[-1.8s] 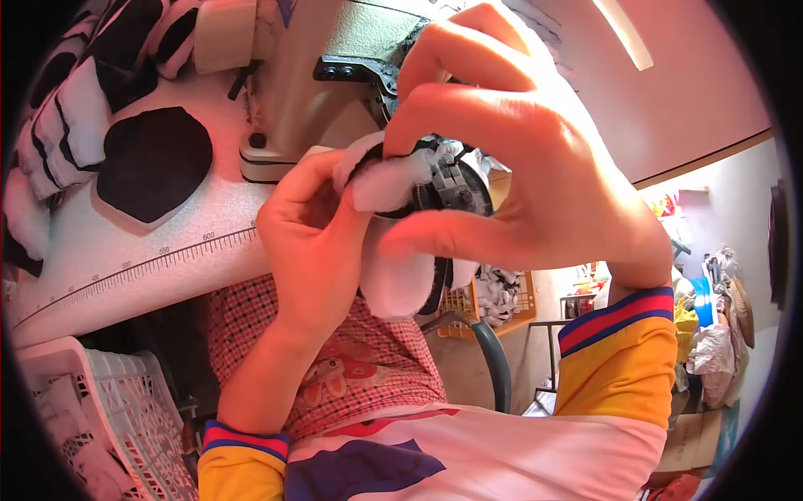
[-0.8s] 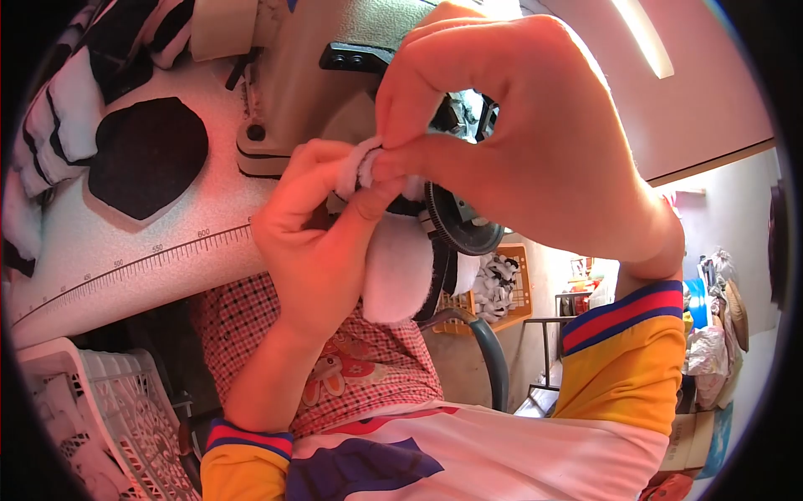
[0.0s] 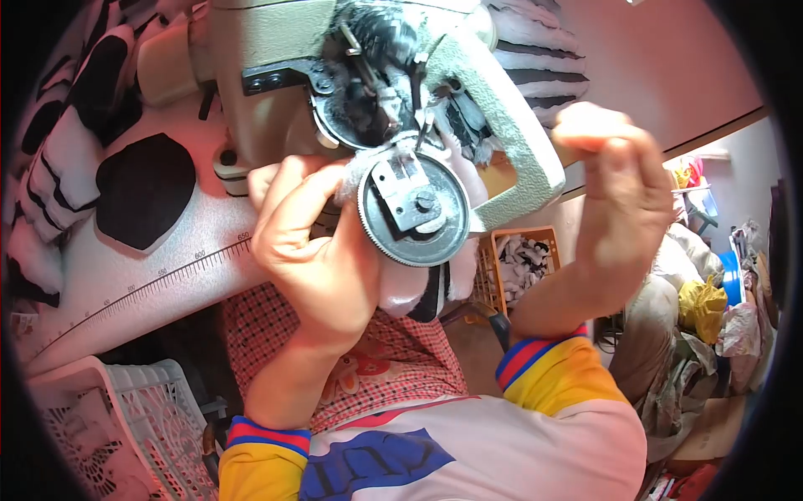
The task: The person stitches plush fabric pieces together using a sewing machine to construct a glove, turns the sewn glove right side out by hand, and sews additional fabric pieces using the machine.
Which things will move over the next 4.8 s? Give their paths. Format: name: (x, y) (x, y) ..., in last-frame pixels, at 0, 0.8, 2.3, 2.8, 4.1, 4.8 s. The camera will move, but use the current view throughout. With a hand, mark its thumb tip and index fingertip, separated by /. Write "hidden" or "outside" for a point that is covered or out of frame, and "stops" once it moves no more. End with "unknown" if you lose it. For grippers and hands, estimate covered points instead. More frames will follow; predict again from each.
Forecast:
black and white plush glove: (399, 276) (380, 295) (322, 186) (337, 174) (327, 210) (335, 214)
left hand: (363, 184)/(362, 166) (350, 191)/(349, 170) (330, 181)/(337, 162) (339, 174)/(342, 155) (329, 182)/(319, 183) (338, 177)/(334, 163)
right hand: (615, 143)/(575, 129) (365, 231)/(381, 188) (313, 242)/(320, 200) (334, 250)/(332, 220) (305, 277)/(307, 244) (302, 272)/(301, 234)

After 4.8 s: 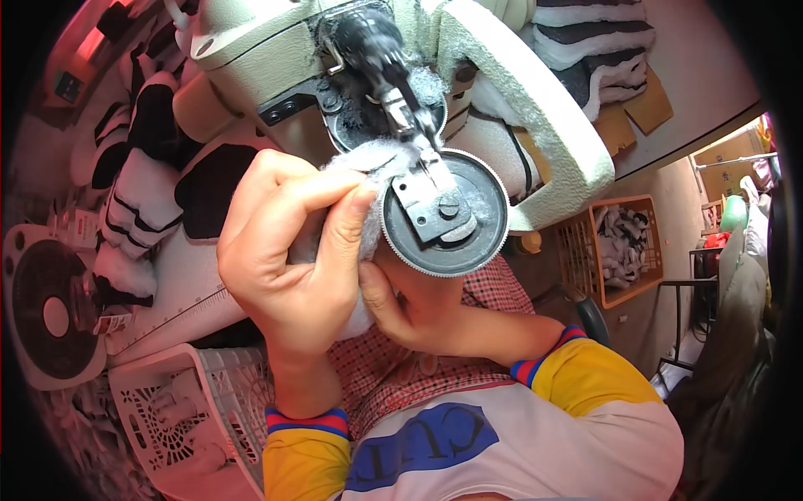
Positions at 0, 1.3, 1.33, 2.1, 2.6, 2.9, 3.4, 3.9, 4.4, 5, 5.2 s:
black and white plush glove: (371, 219) (367, 216) (366, 216) (370, 244) (352, 245) (301, 269) (293, 304) (276, 321) (238, 268) (241, 325) (231, 368)
left hand: (362, 188)/(350, 178) (340, 230)/(323, 222) (336, 230)/(318, 223) (360, 185)/(344, 181) (280, 249)/(289, 227) (270, 245)/(251, 200) (228, 223)/(246, 226) (241, 269)/(250, 255) (223, 234)/(228, 213) (183, 262)/(207, 241) (203, 333)/(202, 309)
right hand: (353, 271)/(349, 238) (347, 275)/(346, 243) (347, 276)/(345, 242) (355, 280)/(357, 226) (410, 308)/(399, 303) (378, 315)/(323, 298) (385, 324)/(332, 306) (273, 326)/(240, 297) (286, 375)/(279, 355) (302, 380)/(271, 381) (240, 369)/(223, 361)

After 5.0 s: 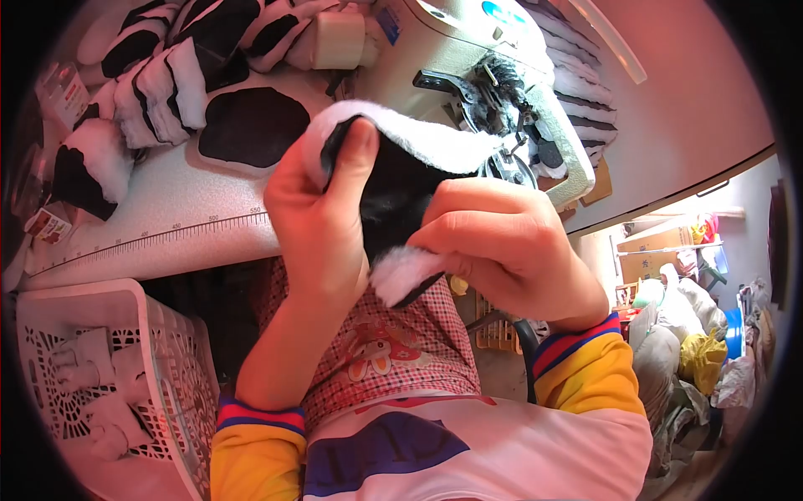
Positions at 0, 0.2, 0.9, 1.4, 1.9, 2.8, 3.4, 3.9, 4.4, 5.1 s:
black and white plush glove: (399, 194) (380, 229) (384, 218) (409, 207) (403, 199) (455, 212) (445, 211) (467, 208) (460, 204) (449, 184)
left hand: (359, 122)/(371, 124) (371, 183)/(378, 163) (345, 200)/(369, 188) (351, 198)/(370, 174) (298, 146)/(298, 96) (452, 151)/(443, 148) (445, 138)/(438, 138) (460, 150)/(450, 144) (446, 156)/(445, 146) (463, 153)/(470, 141)
right hand: (434, 258)/(422, 247) (392, 231)/(385, 215) (396, 204)/(400, 182) (448, 186)/(457, 167) (435, 169)/(440, 150) (495, 140)/(502, 131) (487, 149)/(490, 140) (509, 135)/(509, 130) (575, 185)/(584, 174) (459, 216)/(469, 200)

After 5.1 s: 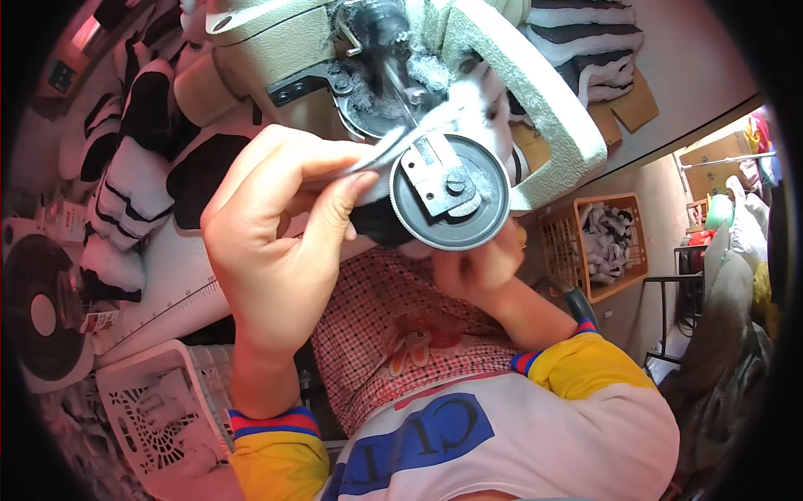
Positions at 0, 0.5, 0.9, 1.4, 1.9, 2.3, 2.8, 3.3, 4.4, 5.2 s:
black and white plush glove: (376, 207) (383, 188) (365, 172) (370, 194) (349, 183) (350, 184) (389, 162) (399, 159) (389, 164) (380, 160)
left hand: (358, 174)/(357, 156) (370, 169)/(345, 135) (371, 202)/(348, 161) (349, 177)/(343, 149) (331, 189)/(328, 151) (321, 181)/(337, 160) (359, 178)/(346, 144) (414, 171)/(400, 154) (378, 177)/(379, 157) (353, 170)/(362, 146)
right hand: (428, 223)/(432, 203) (529, 192)/(526, 185) (609, 234)/(633, 93) (371, 205)/(344, 185) (355, 150)/(332, 144) (370, 144)/(348, 136) (291, 151)/(305, 136) (742, 252)/(601, 148) (418, 207)/(422, 168) (373, 251)/(370, 222)

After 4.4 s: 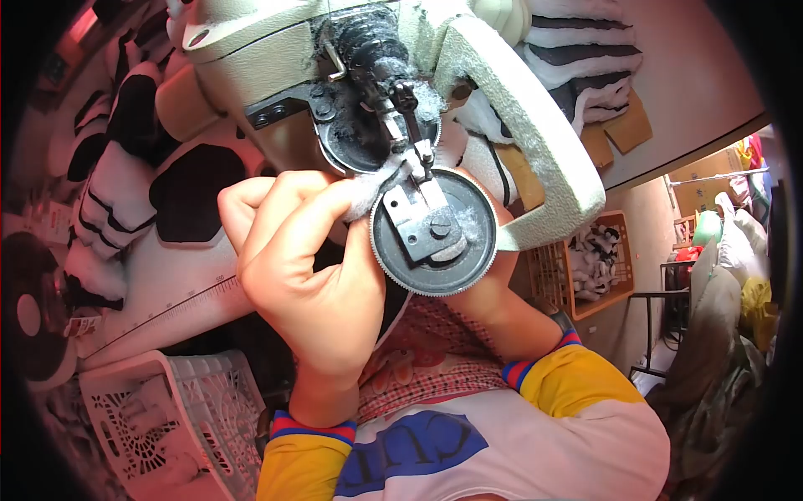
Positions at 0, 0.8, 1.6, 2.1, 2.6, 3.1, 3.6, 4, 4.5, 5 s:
black and white plush glove: (374, 194) (365, 190) (351, 238) (350, 252) (353, 272) (332, 268) (327, 286) (363, 290) (331, 309) (285, 334)
left hand: (362, 208)/(363, 190) (336, 203)/(345, 180) (387, 230)/(371, 204) (329, 194)/(326, 194) (349, 191)/(339, 191) (324, 250)/(300, 251) (331, 227)/(307, 222) (380, 204)/(356, 197) (307, 282)/(306, 229) (213, 276)/(237, 247)
right hand: (403, 238)/(408, 199) (355, 281)/(353, 252) (359, 292)/(365, 262) (349, 321)/(363, 282) (341, 332)/(351, 278) (325, 340)/(333, 281) (323, 333)/(330, 258) (367, 304)/(383, 246) (387, 316)/(338, 293) (317, 327)/(296, 324)

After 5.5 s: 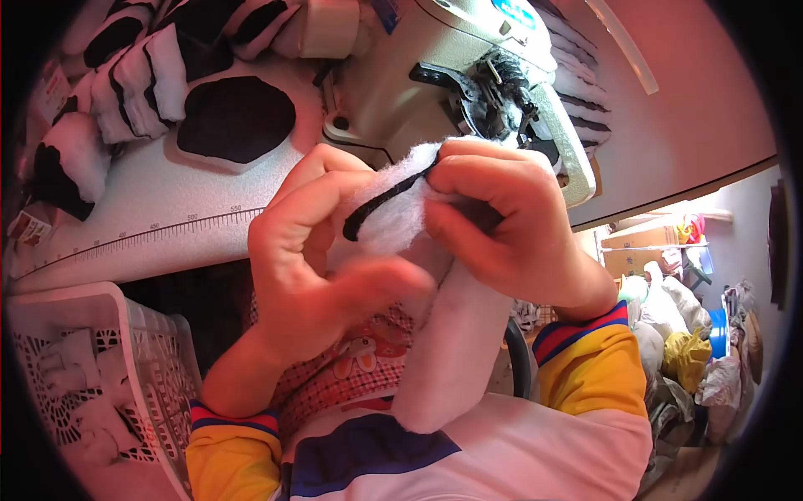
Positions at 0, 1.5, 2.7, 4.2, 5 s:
black and white plush glove: (420, 244) (438, 247) (466, 202) (439, 177) (458, 159)
left hand: (410, 220)/(414, 193) (418, 168)/(411, 155) (457, 156)/(454, 148) (440, 164)/(442, 144) (456, 166)/(456, 151)
right hand: (426, 211)/(436, 202) (474, 180)/(476, 173) (446, 291)/(447, 252) (440, 226)/(477, 196) (454, 209)/(478, 161)

